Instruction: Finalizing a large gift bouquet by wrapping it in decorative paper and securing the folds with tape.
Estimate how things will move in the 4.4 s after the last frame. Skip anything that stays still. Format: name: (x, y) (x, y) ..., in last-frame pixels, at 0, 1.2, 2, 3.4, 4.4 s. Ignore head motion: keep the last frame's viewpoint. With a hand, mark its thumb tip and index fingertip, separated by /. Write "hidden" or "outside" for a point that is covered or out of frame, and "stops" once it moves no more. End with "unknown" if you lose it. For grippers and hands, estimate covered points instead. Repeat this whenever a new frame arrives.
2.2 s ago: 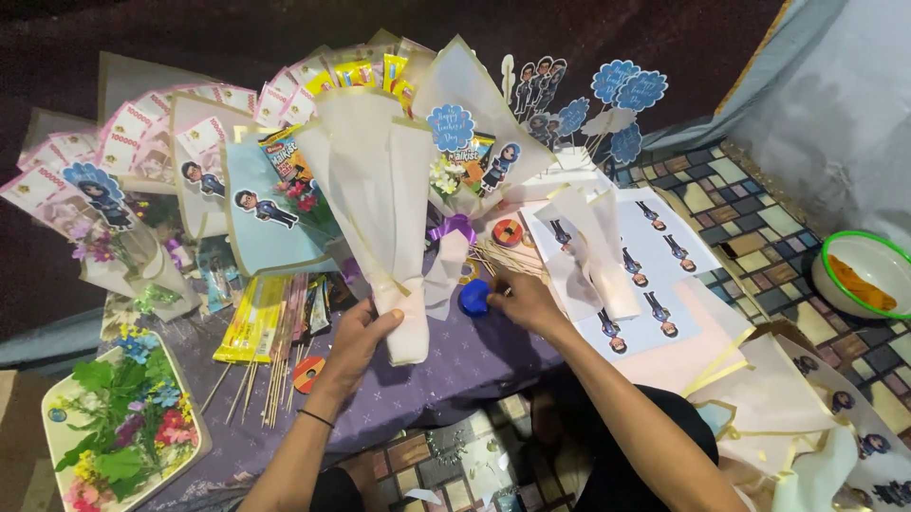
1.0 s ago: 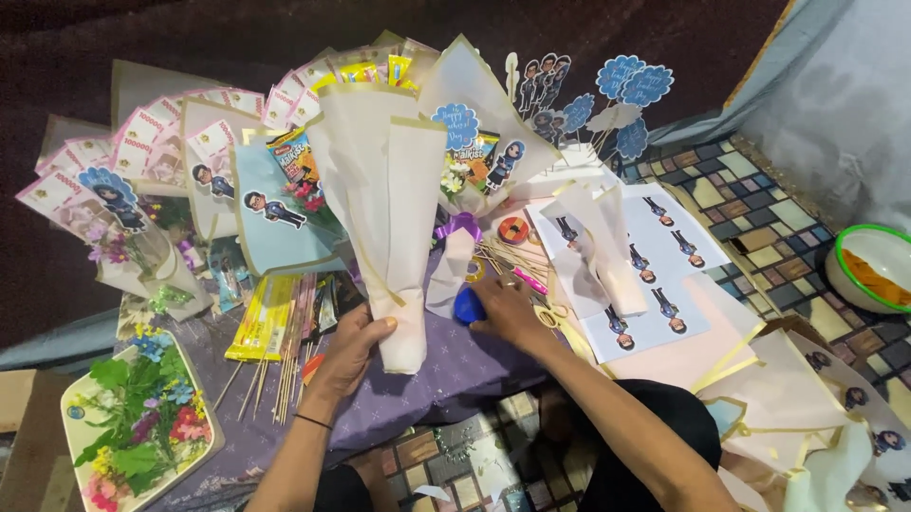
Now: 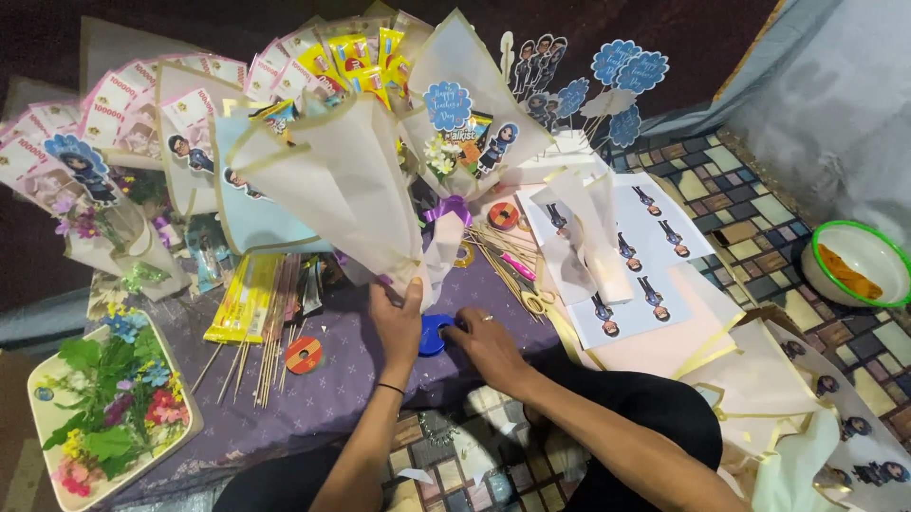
white gold-edged paper bouquet wrap: (350, 202) (388, 207) (391, 206) (438, 208) (386, 186)
left hand: (418, 283)/(393, 272) (433, 286)/(401, 273) (420, 283)/(385, 273) (437, 282)/(406, 266) (435, 280)/(418, 268)
right hand: (461, 345)/(452, 337) (463, 351)/(466, 350) (452, 346)/(455, 348) (454, 335)/(460, 338) (447, 282)/(451, 281)

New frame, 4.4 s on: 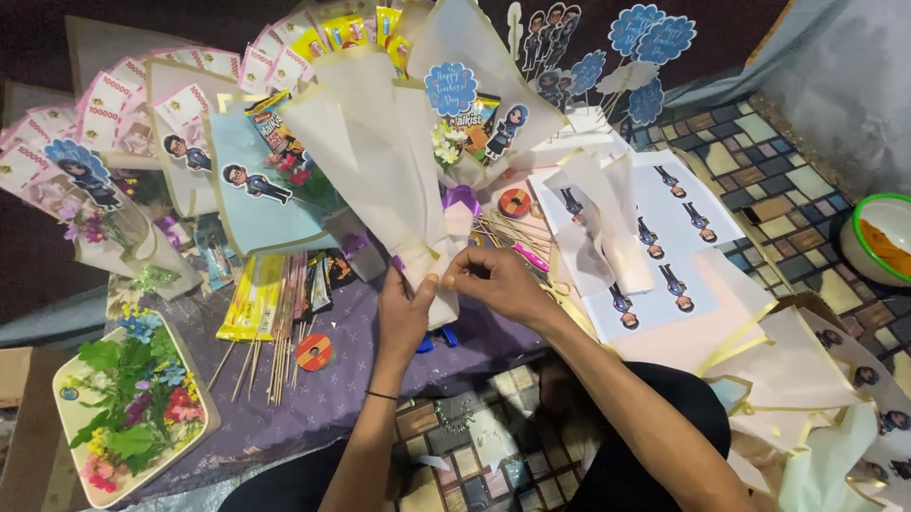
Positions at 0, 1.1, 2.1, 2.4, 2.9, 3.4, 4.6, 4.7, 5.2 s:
white gold-edged paper bouquet wrap: (382, 182) (415, 190) (398, 179) (402, 183) (393, 180) (403, 183) (454, 169) stops
left hand: (438, 279)/(421, 265) (457, 298)/(434, 282) (449, 288)/(426, 279) (453, 293)/(430, 279) (437, 288)/(429, 279) (421, 297)/(429, 274) (457, 294)/(429, 264) (442, 286)/(430, 272) (441, 295)/(447, 277)
right hand: (449, 284)/(453, 283) (454, 287)/(467, 286) (471, 286)/(464, 250) (475, 285)/(463, 254) (460, 286)/(470, 275) (444, 305)/(441, 279) (467, 310)/(466, 260) (464, 307)/(467, 260) (461, 301)/(473, 247)

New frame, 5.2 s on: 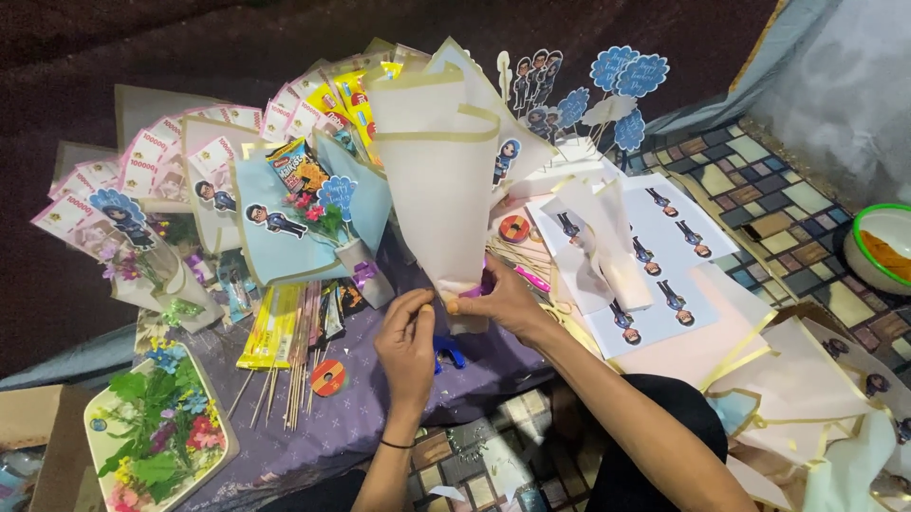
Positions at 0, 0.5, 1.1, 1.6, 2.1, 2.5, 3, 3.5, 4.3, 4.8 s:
white gold-edged paper bouquet wrap: (438, 196) (436, 201) (381, 218) (393, 236) (374, 250) (400, 240) (403, 217) (384, 227) (370, 256) (352, 241)
left hand: (429, 310)/(433, 294) (424, 305)/(415, 282) (365, 274)/(325, 244) (325, 259)/(314, 225) (315, 252)/(317, 252) (267, 248)/(272, 245) (346, 268)/(325, 240) (337, 283)/(344, 267) (260, 267)/(263, 252) (326, 262)/(338, 257)
right hand: (448, 316)/(459, 268) (449, 319)/(459, 272) (445, 325)/(465, 243) (459, 332)/(457, 286) (464, 337)/(456, 295) (465, 334)/(455, 302) (474, 283)/(454, 286) (475, 300)/(460, 299) (468, 311)/(457, 298) (434, 318)/(422, 287)

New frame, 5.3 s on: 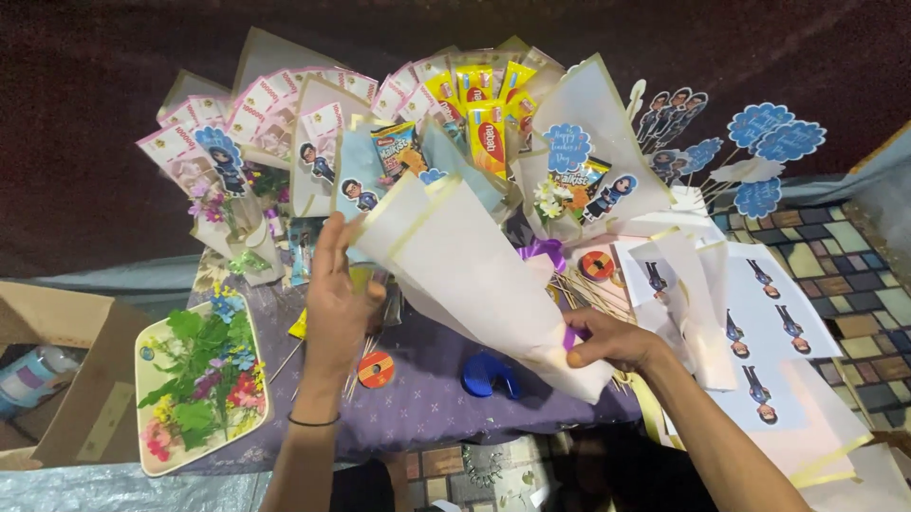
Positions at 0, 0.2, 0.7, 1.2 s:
white gold-edged paper bouquet wrap: (470, 282) (466, 299) (481, 329) (487, 332)
left hand: (391, 289)/(340, 210) (378, 313)/(377, 260) (362, 311)/(380, 329) (383, 331)/(398, 318)
right hand: (572, 362)/(552, 341) (580, 365)/(558, 347) (586, 372)/(561, 349) (590, 367)/(568, 347)

